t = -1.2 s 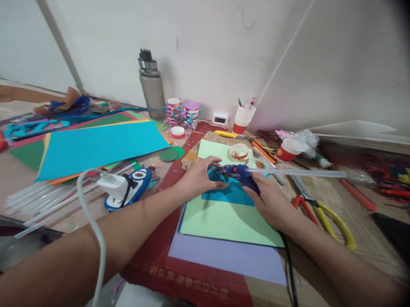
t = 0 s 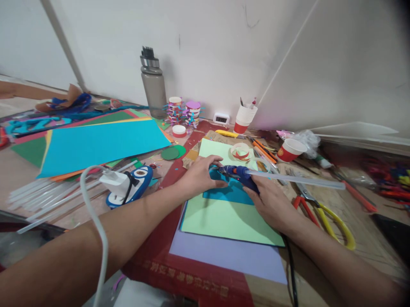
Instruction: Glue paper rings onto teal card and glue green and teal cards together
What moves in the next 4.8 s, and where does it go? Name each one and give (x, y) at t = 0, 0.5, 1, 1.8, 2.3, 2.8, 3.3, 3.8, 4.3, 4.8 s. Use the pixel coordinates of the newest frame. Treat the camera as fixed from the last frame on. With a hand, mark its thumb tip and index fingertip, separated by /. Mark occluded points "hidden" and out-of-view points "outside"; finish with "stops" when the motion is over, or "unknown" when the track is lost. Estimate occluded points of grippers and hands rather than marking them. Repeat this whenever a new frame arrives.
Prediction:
right hand: (245, 187)/(238, 174) (241, 186)/(237, 175) (243, 185)/(239, 174) (247, 187)/(240, 174) (248, 187)/(243, 176) (252, 188)/(246, 177) (252, 188)/(245, 177) (251, 188)/(247, 180) (250, 188)/(244, 179) (249, 188)/(243, 180)

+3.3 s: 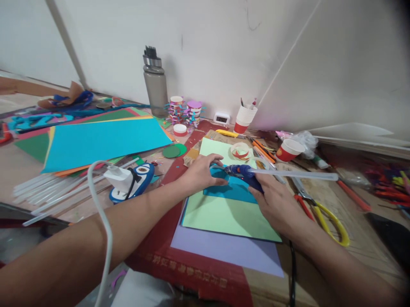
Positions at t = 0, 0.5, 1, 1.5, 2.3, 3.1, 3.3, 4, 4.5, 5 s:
blue hot glue gun: (246, 173) (245, 172) (245, 173) (244, 172) (240, 172) (238, 172) (236, 172) (243, 172) stops
right hand: (251, 186)/(244, 175) (250, 186)/(246, 179) (249, 186)/(243, 177) (248, 185)/(242, 178) (245, 185)/(240, 175) (242, 184)/(236, 177) (240, 184)/(234, 175) (245, 185)/(241, 181) stops

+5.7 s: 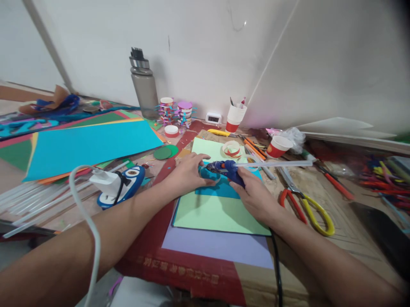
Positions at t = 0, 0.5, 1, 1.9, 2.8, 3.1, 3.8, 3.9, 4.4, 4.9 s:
blue hot glue gun: (229, 169) (227, 170) (227, 170) (229, 172) (234, 168) (235, 169) (244, 164) (246, 164) (251, 166) (256, 161)
white paper ring: (209, 173) (209, 173) (209, 174) (210, 173) (211, 175) (210, 176) (212, 176) (213, 178) (213, 185) (212, 186)
left hand: (217, 183)/(211, 160) (216, 183)/(210, 159) (217, 183)/(211, 160) (216, 184)/(210, 160) (209, 182)/(208, 159) (204, 168)/(202, 169) (201, 164)/(207, 159) (202, 168)/(206, 162) (202, 170)/(205, 170) (200, 178)/(204, 173)
right hand: (231, 182)/(228, 175) (229, 182)/(226, 178) (229, 182)/(226, 177) (229, 185)/(225, 179) (234, 182)/(230, 174) (236, 182)/(232, 177) (242, 178)/(239, 169) (243, 178)/(240, 168) (247, 181)/(243, 169) (252, 176)/(248, 164)

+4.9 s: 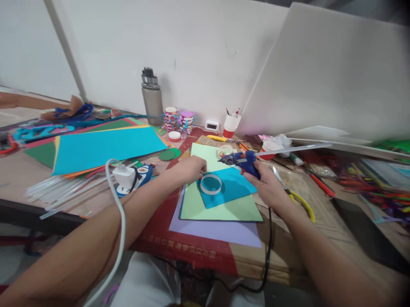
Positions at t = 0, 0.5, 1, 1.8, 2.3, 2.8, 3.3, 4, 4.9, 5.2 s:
blue hot glue gun: (247, 160) (249, 158) (255, 154) (277, 144) (281, 142) (274, 146) (267, 150) (259, 156) (256, 158) (255, 159)
small teal card: (226, 186) (226, 188) (230, 191) (225, 168) (228, 173) (204, 143) (210, 165) (209, 162) stops
white paper ring: (211, 184) (211, 188) (214, 190) (211, 179) (216, 184) (211, 155) (219, 175) stops
left hand: (200, 177)/(203, 173) (200, 181)/(204, 178) (204, 179)/(208, 178) (201, 174)/(203, 170) (204, 177)/(206, 172) (204, 161)/(199, 156) (207, 171)/(194, 175) (226, 183)/(222, 161) (229, 182)/(223, 167) (229, 184)/(222, 171)
right hand: (243, 172)/(241, 163) (246, 171)/(244, 164) (250, 167)/(248, 159) (273, 157)/(271, 147) (276, 156)/(273, 145) unknown

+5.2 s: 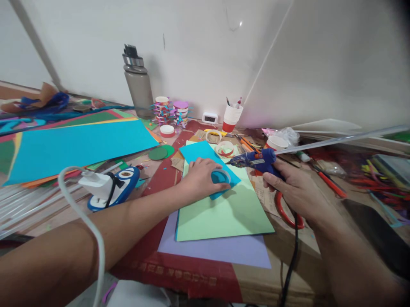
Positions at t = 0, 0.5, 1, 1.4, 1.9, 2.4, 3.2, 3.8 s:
blue hot glue gun: (262, 159) (249, 169) (242, 174) (240, 176) (238, 173) (244, 174) (239, 174) (238, 171)
right hand: (264, 172)/(258, 166) (252, 181)/(249, 179) (246, 184)/(242, 178) (247, 187)/(242, 179) (243, 184)/(240, 181) (249, 185)/(248, 182) (248, 186)/(247, 183) (243, 183)/(242, 176)

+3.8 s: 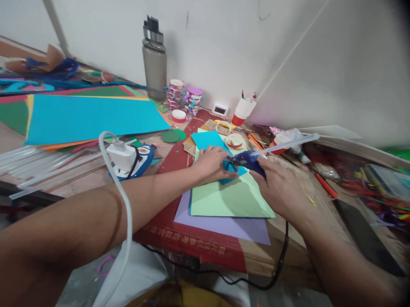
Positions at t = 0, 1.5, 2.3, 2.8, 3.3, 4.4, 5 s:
left hand: (238, 177)/(231, 161) (236, 176)/(226, 161) (236, 176)/(226, 160) (235, 177)/(228, 158) (225, 172)/(221, 161) stops

